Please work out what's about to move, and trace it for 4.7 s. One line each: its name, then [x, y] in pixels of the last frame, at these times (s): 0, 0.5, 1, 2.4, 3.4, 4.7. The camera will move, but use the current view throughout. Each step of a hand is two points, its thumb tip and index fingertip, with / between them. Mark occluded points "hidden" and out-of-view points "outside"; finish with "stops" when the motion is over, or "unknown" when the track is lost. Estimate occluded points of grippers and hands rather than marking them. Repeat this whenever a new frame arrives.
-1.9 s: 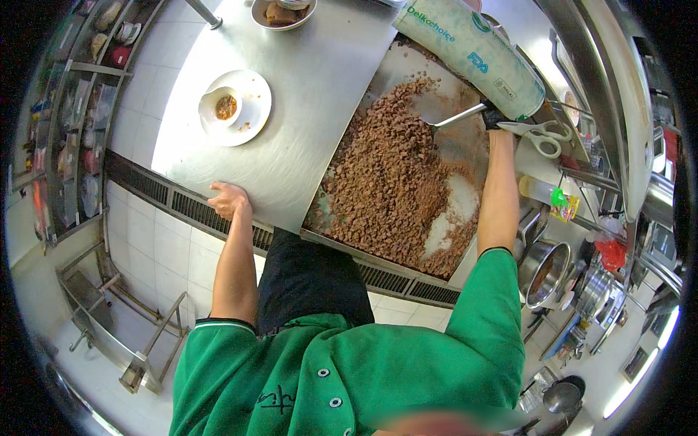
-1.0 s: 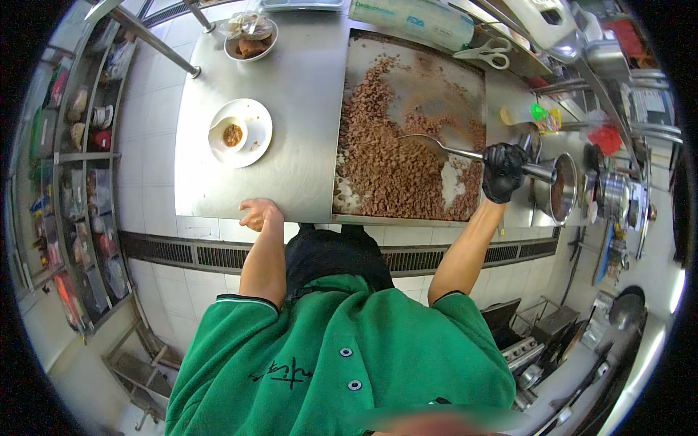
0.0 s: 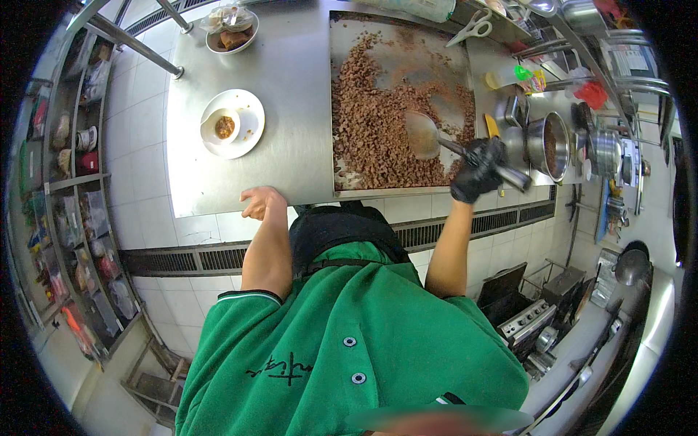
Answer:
long-handled metal spatula: [458, 149] [450, 155] [517, 127] [515, 184] [480, 168] [435, 157]
right hand: [478, 142]/[470, 143] [488, 136]/[483, 139] [536, 111]/[537, 104] [543, 182]/[539, 177] [501, 157]/[495, 158] [435, 155]/[431, 164]

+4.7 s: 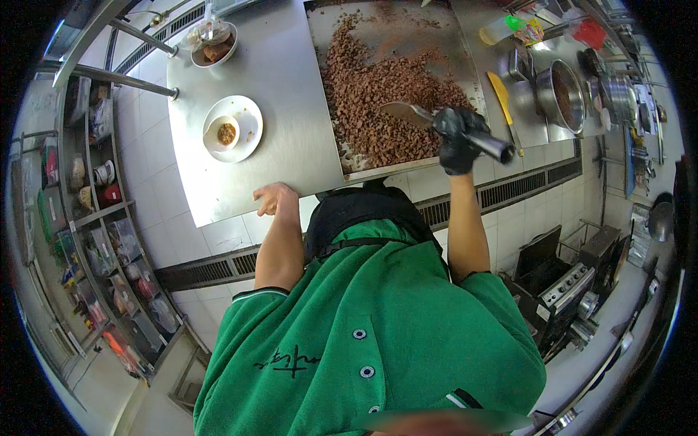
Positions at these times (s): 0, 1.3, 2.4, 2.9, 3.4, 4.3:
long-handled metal spatula: [436, 122] [411, 158] [462, 90] [463, 74] [418, 100] [406, 96]
right hand: [435, 120]/[434, 130] [420, 167]/[419, 172] [499, 73]/[495, 80] [499, 46]/[499, 56] [440, 67]/[439, 74] [402, 89]/[396, 75]

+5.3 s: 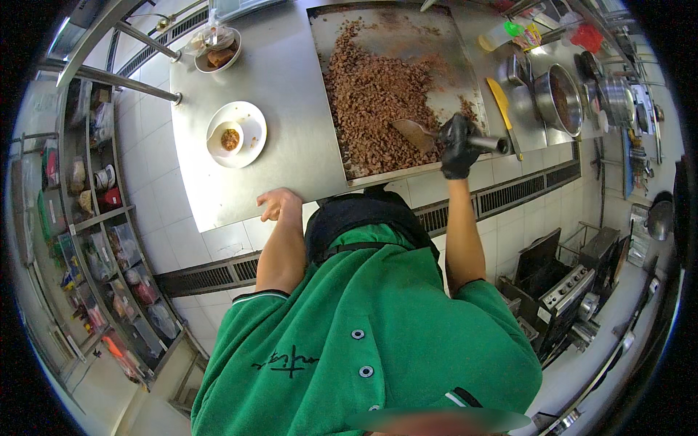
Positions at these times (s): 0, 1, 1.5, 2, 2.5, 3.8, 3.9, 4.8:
long-handled metal spatula: [441, 138] [508, 145] [519, 141] [461, 145] [452, 102] [404, 112] [413, 97] [407, 66]
pile of browned diced meat: [373, 107] [383, 111] [386, 104] [379, 105] [383, 102] [377, 93] [376, 98] [377, 111]
right hand: [461, 124]/[454, 132] [538, 139]/[534, 136] [557, 132]/[546, 136] [498, 146]/[498, 141] [469, 90]/[462, 97] [384, 92]/[382, 91] [401, 86]/[398, 79] [419, 34]/[423, 35]

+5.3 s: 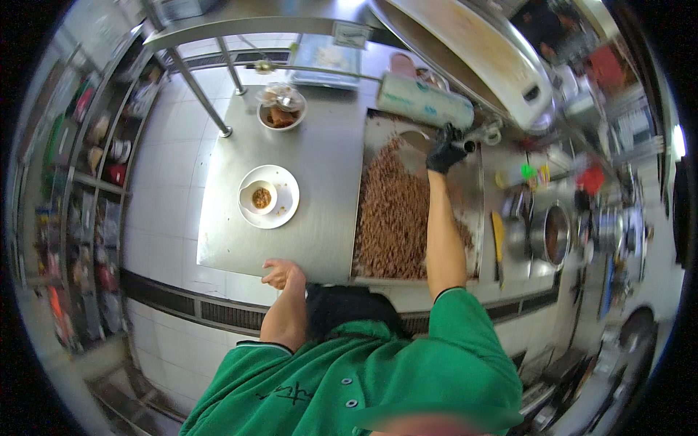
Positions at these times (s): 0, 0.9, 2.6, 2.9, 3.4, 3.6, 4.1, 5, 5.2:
long-handled metal spatula: [436, 143] [418, 189] [441, 159] [435, 168] [442, 183] [438, 189] [445, 170] [433, 210] [448, 218]
pile of browned diced meat: [393, 213] [389, 226] [392, 221] stops
right hand: [451, 131]/[450, 125] [426, 185]/[427, 192] [450, 141]/[449, 145] [448, 144]/[447, 155] [448, 166]/[445, 168] [444, 172]/[443, 171] [449, 147]/[448, 148] [456, 190]/[452, 200] [462, 207]/[453, 219]

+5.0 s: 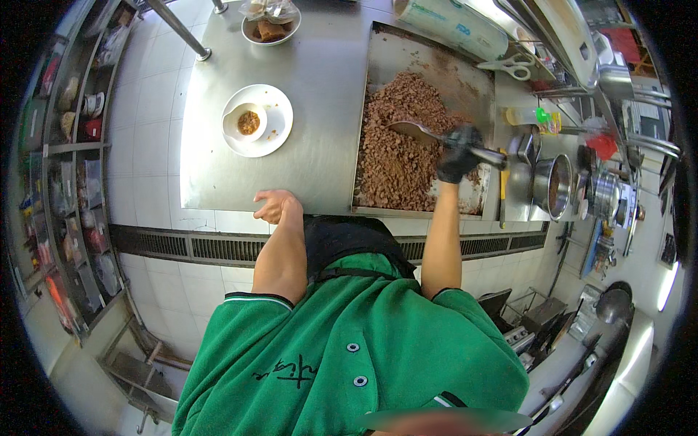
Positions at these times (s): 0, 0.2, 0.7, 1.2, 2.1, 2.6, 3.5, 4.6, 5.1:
long-handled metal spatula: [441, 137] [458, 150] [485, 145] [459, 139] [476, 191] [480, 190] [486, 195] stops
pile of browned diced meat: [401, 144] [403, 144] [402, 142] [400, 142] [410, 133] stops
steel mixing bowl with meat: [554, 185] [554, 185] [554, 185] [554, 185] [554, 185] [554, 185] [545, 197] [537, 203] [536, 202]
yellow silicone spatula: [503, 185] [503, 185] [503, 185] [503, 185] [503, 185] [503, 185] [503, 185] [523, 267] [554, 239]
left hand: [255, 199]/[262, 211] [254, 199]/[262, 211] [255, 199]/[261, 210] [255, 200]/[262, 211] [252, 201]/[262, 211] [230, 197]/[230, 211] [305, 231]/[298, 234] [385, 244]/[367, 257] [520, 179]/[512, 181]
right hand: [481, 123]/[475, 134] [488, 145]/[476, 156] [511, 138]/[504, 144] [494, 120]/[491, 131] [511, 202]/[501, 198] [507, 210]/[499, 206] [530, 221]/[528, 222] [503, 269]/[500, 274] [530, 232]/[531, 235]

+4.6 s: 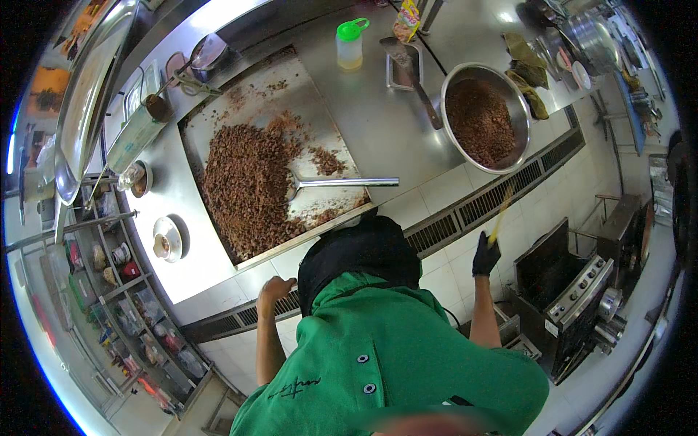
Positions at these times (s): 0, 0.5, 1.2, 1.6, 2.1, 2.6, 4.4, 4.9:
long-handled metal spatula: [334, 183] [334, 183] [334, 183] [334, 183] [334, 183] [326, 190] [307, 214] [304, 207]
steel mixing bowl with meat: [485, 118] [482, 118] [445, 157] [425, 141] [410, 135] stops
yellow silicone spatula: [498, 221] [537, 150] [504, 186] [488, 167] [470, 163] [484, 104] hidden [414, 112]
dark-handled turner: [414, 82] [414, 82] [405, 67] [404, 58] [404, 58] [404, 58] hidden hidden
left hand: [297, 277]/[289, 293] [399, 120]/[399, 128] [381, 68]/[380, 66] [328, 107]/[324, 100] [271, 194]/[270, 191] [343, 203]/[345, 186] [203, 269]/[204, 288] [201, 267]/[203, 286]
right hand: [484, 232]/[485, 239] [504, 160]/[509, 162] [461, 210]/[471, 208] [443, 198]/[455, 198] [444, 192]/[446, 195] [479, 129]/[488, 129] [332, 233]/[345, 231] [338, 238]/[354, 234]

